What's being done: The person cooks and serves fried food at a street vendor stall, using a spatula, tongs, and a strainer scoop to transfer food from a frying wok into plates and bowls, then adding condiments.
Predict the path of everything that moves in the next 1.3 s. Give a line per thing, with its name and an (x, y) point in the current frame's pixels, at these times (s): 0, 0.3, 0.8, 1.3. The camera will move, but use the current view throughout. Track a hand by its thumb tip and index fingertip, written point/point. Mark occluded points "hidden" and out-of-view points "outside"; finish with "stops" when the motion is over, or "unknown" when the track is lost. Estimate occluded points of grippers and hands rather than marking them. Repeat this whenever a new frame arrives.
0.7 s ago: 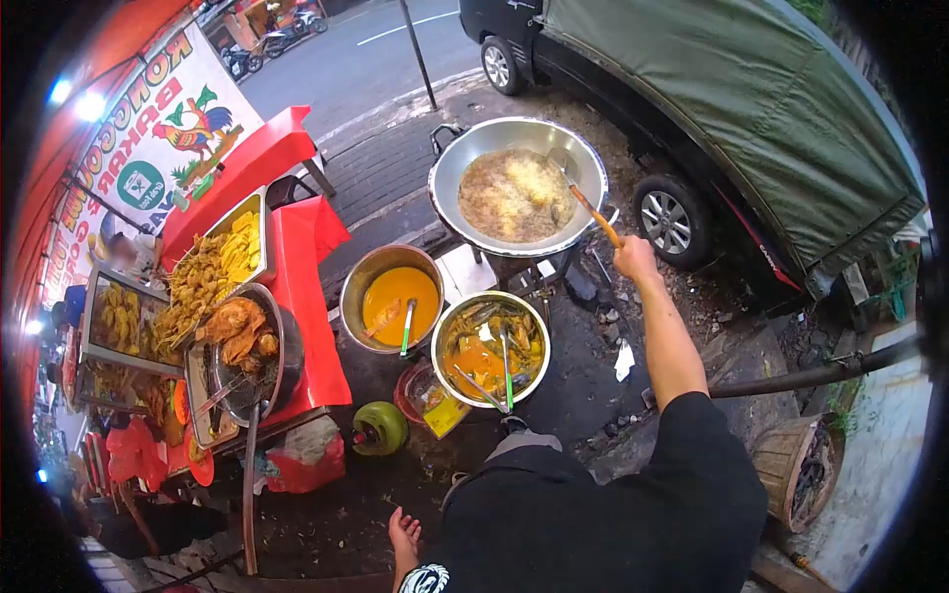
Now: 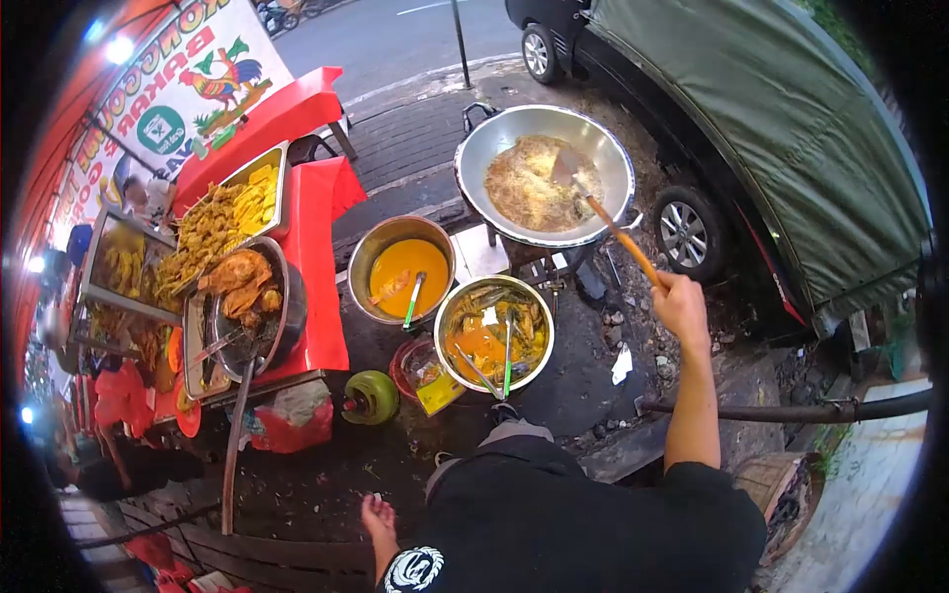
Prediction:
metal spatula with long wooden handle: (608, 221) (546, 241) (536, 248) (312, 304)
left hand: (365, 497)/(371, 498) (220, 502)/(228, 474) (227, 483)/(232, 460) (209, 509)/(206, 479)
right hand: (658, 288)/(657, 278) (595, 303)/(597, 296) (558, 309)/(559, 305) (398, 457)/(411, 422)

